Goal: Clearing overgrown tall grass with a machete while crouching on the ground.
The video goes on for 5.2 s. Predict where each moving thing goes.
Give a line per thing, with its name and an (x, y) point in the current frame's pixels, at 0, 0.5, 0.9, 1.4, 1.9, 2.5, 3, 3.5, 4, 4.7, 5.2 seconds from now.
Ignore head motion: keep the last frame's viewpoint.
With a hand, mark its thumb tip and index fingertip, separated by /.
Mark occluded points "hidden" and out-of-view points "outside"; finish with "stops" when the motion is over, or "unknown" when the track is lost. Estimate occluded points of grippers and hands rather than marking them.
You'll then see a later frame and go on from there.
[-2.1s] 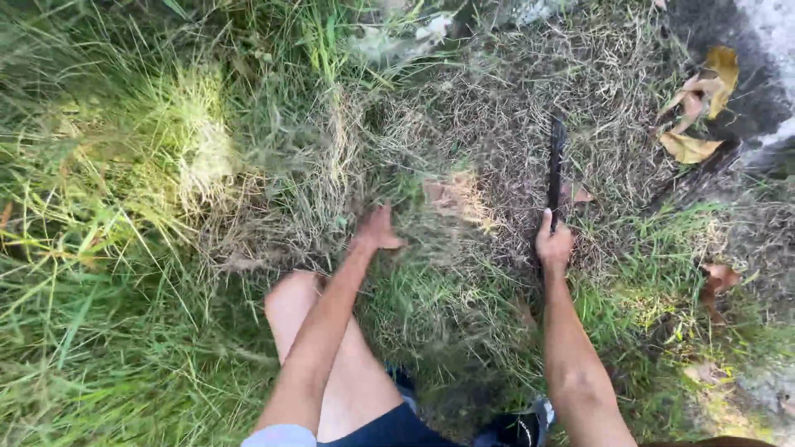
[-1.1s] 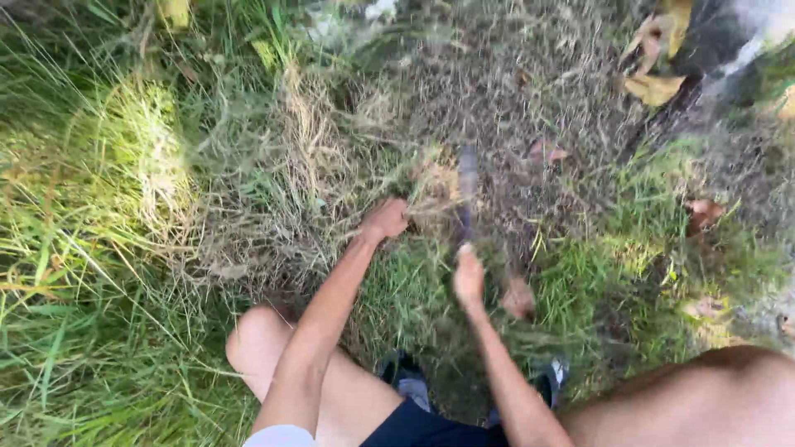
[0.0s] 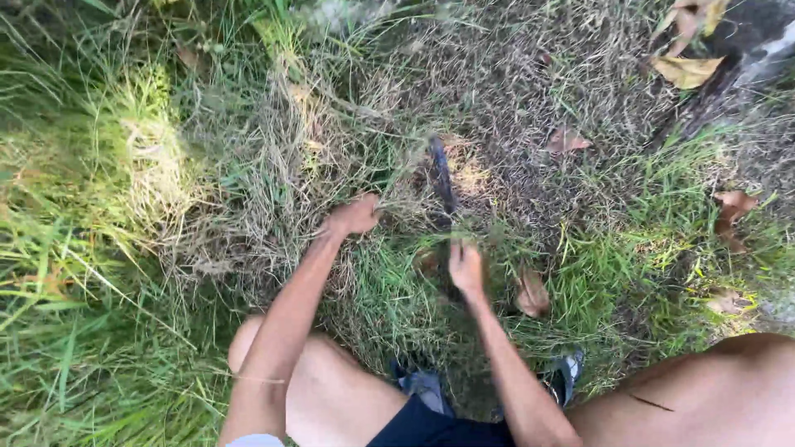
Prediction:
dark-bladed machete: (448, 209) (502, 222) (498, 211) (463, 173) (408, 189) (420, 199) (459, 201) (420, 211) (389, 219) (478, 194) (488, 163)
bunch of dry grass: (301, 155) (301, 155) (301, 155) (351, 133) (292, 165) (269, 195) (336, 164) (308, 170) (261, 190) (318, 186) (319, 172)
left hand: (375, 219)/(370, 219) (371, 235)/(358, 207) (428, 165)/(425, 129) (410, 146)/(408, 148) (365, 171)/(363, 175) (325, 204)/(321, 192) (380, 175)/(380, 158) (358, 179)/(357, 164) (323, 207)/(322, 188) (400, 207)/(379, 160) (381, 186)/(372, 172)
right hand: (445, 248)/(443, 245) (489, 250)/(480, 271) (490, 231)/(481, 251) (473, 198)/(463, 205) (435, 197)/(434, 208) (430, 227)/(434, 239) (462, 223)/(458, 242) (422, 258)/(422, 241) (411, 251)/(404, 244) (476, 218)/(473, 239) (462, 211)/(455, 217)

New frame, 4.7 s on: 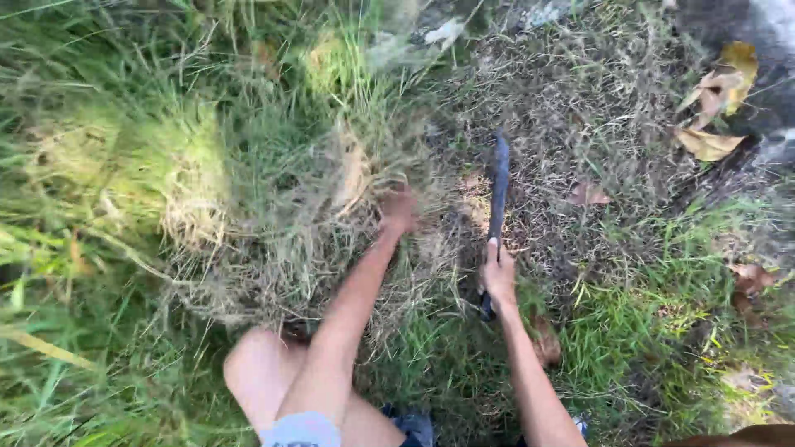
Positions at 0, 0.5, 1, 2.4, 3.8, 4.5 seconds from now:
dark-bladed machete: (497, 217) (509, 190) hidden (469, 159) (707, 333) (739, 390)
bunch of dry grass: (348, 186) (346, 174) (310, 178) (278, 169) (367, 136) (367, 136)
left hand: (417, 220)/(403, 172) (402, 198)/(395, 183) (370, 193)/(363, 182) (338, 177)/(332, 167) (505, 374)/(558, 338) (532, 357)/(557, 306)
right hand: (492, 240)/(485, 260) (478, 232)/(470, 237) (414, 268)/(431, 250) (443, 194)/(438, 211) (675, 339)/(662, 345) (703, 384)/(672, 392)

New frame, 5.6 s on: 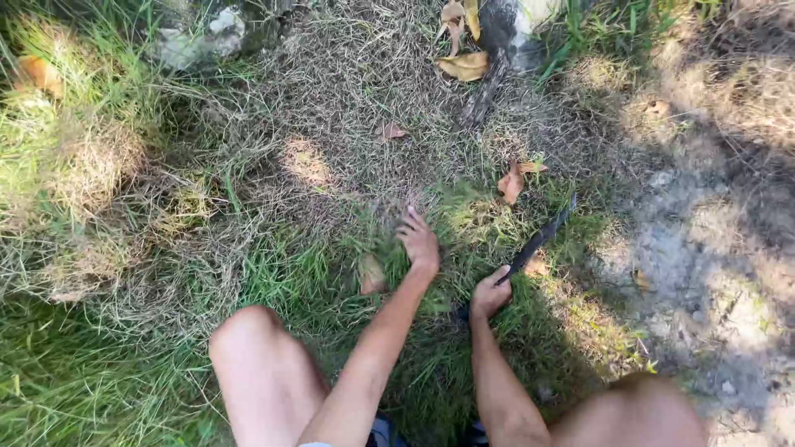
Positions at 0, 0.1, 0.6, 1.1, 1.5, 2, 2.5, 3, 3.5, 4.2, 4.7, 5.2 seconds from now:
dark-bladed machete: (524, 255) (521, 250) (445, 262) (462, 251) (453, 255) (505, 259) (518, 227) (442, 251) (491, 245) (605, 295) (594, 317) (506, 281)
handful of green grass: (441, 230) (428, 236) (409, 239) (405, 243) (389, 242) (381, 235) (370, 212) (357, 228) (312, 225) hidden hidden hidden
tuft of green grass: hidden hidden hidden hidden hidden hidden hidden hidden hidden (531, 280) (473, 241) (460, 207)
left hand: (421, 231)/(408, 203) (415, 233)/(406, 221) (410, 234)/(411, 236) (402, 240)/(402, 242) (388, 242)/(388, 240) (378, 230)/(371, 237) (373, 217)/(367, 217) (363, 240)/(356, 239) (323, 232)/(318, 237) (513, 327)/(539, 316) (500, 241)/(502, 233) (494, 236)/(493, 220)
right hand: (506, 263)/(490, 279) (507, 263)/(493, 277) (465, 281)/(456, 299) (455, 277)/(452, 286) (445, 282)/(439, 296) (482, 280)/(467, 293) (473, 256)/(461, 270) (441, 277)/(441, 281) (484, 263)/(477, 284) (594, 304)/(571, 315) (575, 327)/(551, 328) (500, 315)/(486, 317)

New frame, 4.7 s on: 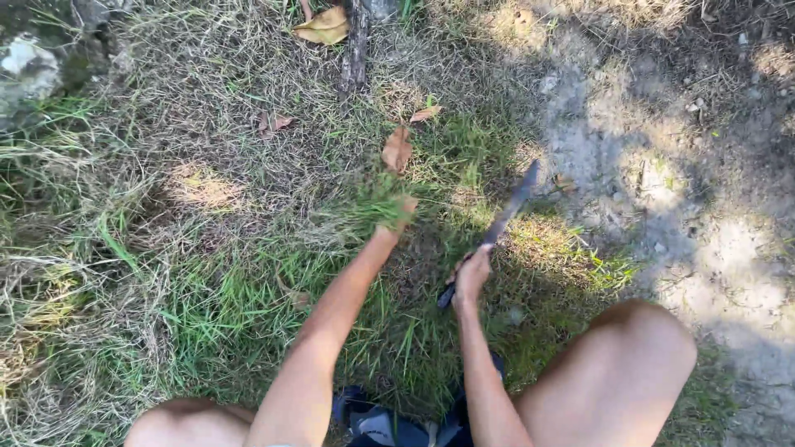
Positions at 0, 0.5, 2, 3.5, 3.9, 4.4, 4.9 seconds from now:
dark-bladed machete: (494, 232) (416, 233) (367, 254) (379, 238) (385, 232) (344, 199) (390, 145)
tuft of green grass: (379, 209) (354, 183) (290, 247) (303, 226) (288, 229) (269, 230) (197, 270)
left hand: (402, 199)/(401, 191) (395, 197)/(389, 182) (322, 248)/(315, 248) (335, 246)/(330, 240) (320, 250)/(312, 247) (293, 265)/(279, 251) (229, 304)/(198, 271)
right hand: (483, 247)/(466, 257) (422, 266)/(412, 272) (384, 273)/(383, 281) (384, 262)/(387, 281) (392, 263)/(391, 282) (344, 204)/(347, 219) (373, 133)/(380, 145)

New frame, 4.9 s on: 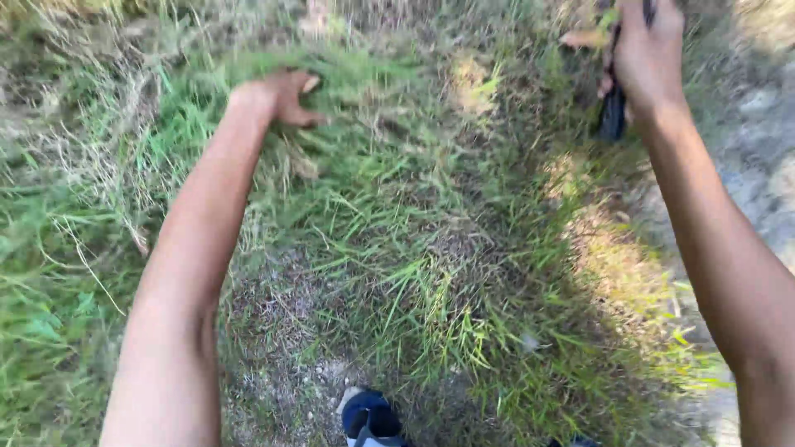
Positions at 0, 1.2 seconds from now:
dark-bladed machete: (627, 31) (639, 203)
left hand: (323, 122)/(315, 74) (542, 124)/(542, 125)
right hand: outside/(614, 25) (593, 203)/(578, 208)

